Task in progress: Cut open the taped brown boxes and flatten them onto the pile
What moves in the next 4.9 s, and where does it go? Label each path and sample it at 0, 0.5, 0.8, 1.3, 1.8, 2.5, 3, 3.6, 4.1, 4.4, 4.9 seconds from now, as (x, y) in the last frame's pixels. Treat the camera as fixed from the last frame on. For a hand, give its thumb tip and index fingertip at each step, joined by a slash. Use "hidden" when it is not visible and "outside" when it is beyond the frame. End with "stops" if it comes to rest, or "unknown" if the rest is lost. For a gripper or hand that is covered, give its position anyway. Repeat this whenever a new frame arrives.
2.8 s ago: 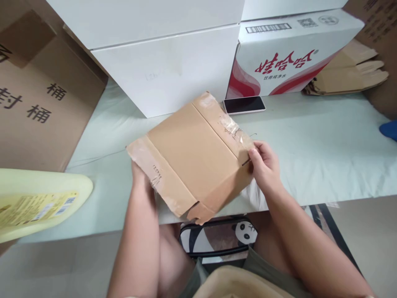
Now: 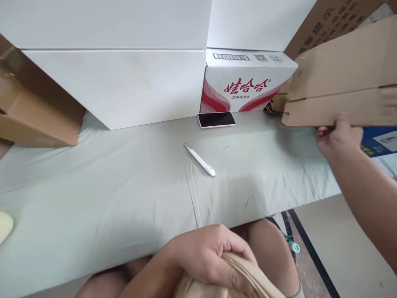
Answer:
brown cardboard box with clear tape: (344, 81) (292, 97) (293, 95) (287, 103) stops
brown taped box with torn seam: (34, 103) (34, 103) (34, 103) (34, 103) outside (156, 159) (145, 173) (155, 190) (161, 192) stops
left hand: outside/(251, 283) (241, 270)/(237, 251) outside/(232, 283) unknown
right hand: (335, 120)/(343, 117) (279, 122)/(276, 118) (275, 118)/(277, 110) (81, 140)/(76, 140) (32, 148)/(25, 140) (202, 186)/(215, 174) (202, 206)/(200, 199) (197, 193)/(222, 157) (198, 199)/(188, 194) (198, 200)/(190, 193) (201, 196)/(195, 196)

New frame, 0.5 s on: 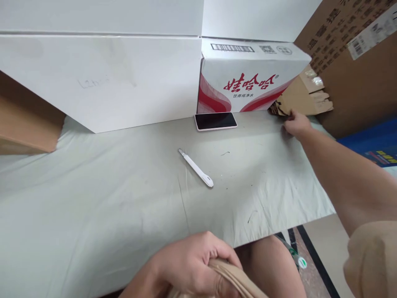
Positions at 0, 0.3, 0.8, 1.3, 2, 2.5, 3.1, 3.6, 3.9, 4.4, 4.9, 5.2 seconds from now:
brown cardboard box with clear tape: (302, 95) (304, 93) (298, 103) stops
brown taped box with torn seam: (25, 118) (25, 118) (25, 118) outside (129, 184) (113, 206) (136, 222) (145, 218) (147, 217) (144, 220) (148, 216) (146, 217)
left hand: outside/(239, 288) outside unknown
right hand: (285, 123)/(282, 118) (281, 119)/(284, 110) (46, 150)/(43, 149) outside (194, 213)/(211, 199) (191, 251)/(192, 232) (189, 222)/(220, 183) (189, 229)/(177, 223) (189, 233)/(179, 223) (193, 227)/(186, 225) (191, 226)/(187, 224) (194, 225)/(188, 219)

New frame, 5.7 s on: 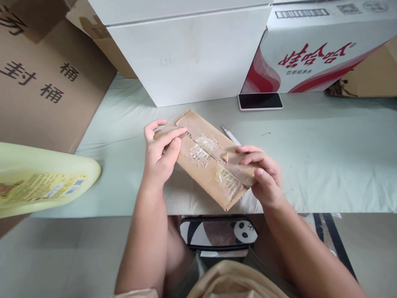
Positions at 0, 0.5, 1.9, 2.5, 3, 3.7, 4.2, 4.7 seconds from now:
brown taped box with torn seam: (210, 159) (210, 159) (226, 153) (206, 170) (207, 170) (212, 172) (216, 170) (216, 171)
white utility knife: (231, 136) (231, 136) (231, 136) (231, 136) (231, 136) (242, 134) (220, 159) (238, 168)
left hand: (177, 139)/(185, 131) (172, 139)/(182, 132) (197, 166)/(194, 178) (178, 149)/(174, 123) (181, 147)/(179, 133) (182, 146)/(181, 134) (186, 148)/(187, 134) (186, 151)/(188, 136)
right hand: (253, 169)/(239, 167) (262, 165)/(244, 148) (258, 168)/(244, 147) (232, 188)/(225, 169) (246, 156)/(238, 145) (256, 143)/(248, 146) (236, 170)/(221, 167) (239, 174)/(220, 173)

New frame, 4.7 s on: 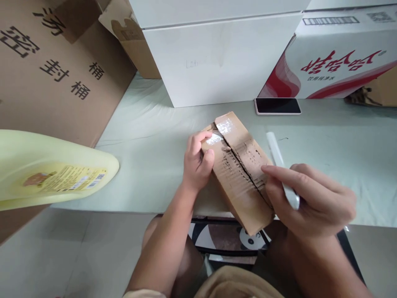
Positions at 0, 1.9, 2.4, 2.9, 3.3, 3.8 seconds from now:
brown taped box with torn seam: (241, 171) (243, 172) (238, 157) (234, 145) (231, 137) (239, 133)
white utility knife: (281, 168) (302, 168) (273, 137) (295, 143) (306, 140) (304, 142)
right hand: (269, 176)/(254, 173) (286, 183)/(272, 173) (265, 155)/(261, 153) (285, 155)/(280, 143) (270, 151)/(281, 142) (284, 165)/(282, 150)

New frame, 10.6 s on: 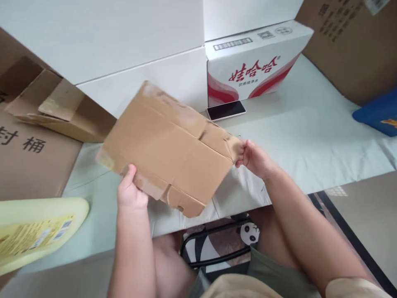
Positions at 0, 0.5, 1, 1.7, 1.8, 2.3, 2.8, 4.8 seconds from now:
brown taped box with torn seam: (171, 149) (240, 49) (351, 50) (326, 83) (324, 84) (317, 82) (306, 81) (306, 81)
left hand: (137, 160)/(138, 160) (238, 121)/(228, 124) (331, 99)/(328, 94) (314, 97)/(316, 94) (311, 98)/(315, 97) (301, 98)/(307, 99) (304, 102)/(305, 101) (9, 190)/(34, 194)
right hand: (243, 140)/(231, 148) (310, 121)/(281, 129) (356, 127)/(350, 126) (338, 125)/(328, 127) (337, 125)/(327, 127) (329, 125)/(322, 125) (317, 123)/(308, 124) unknown

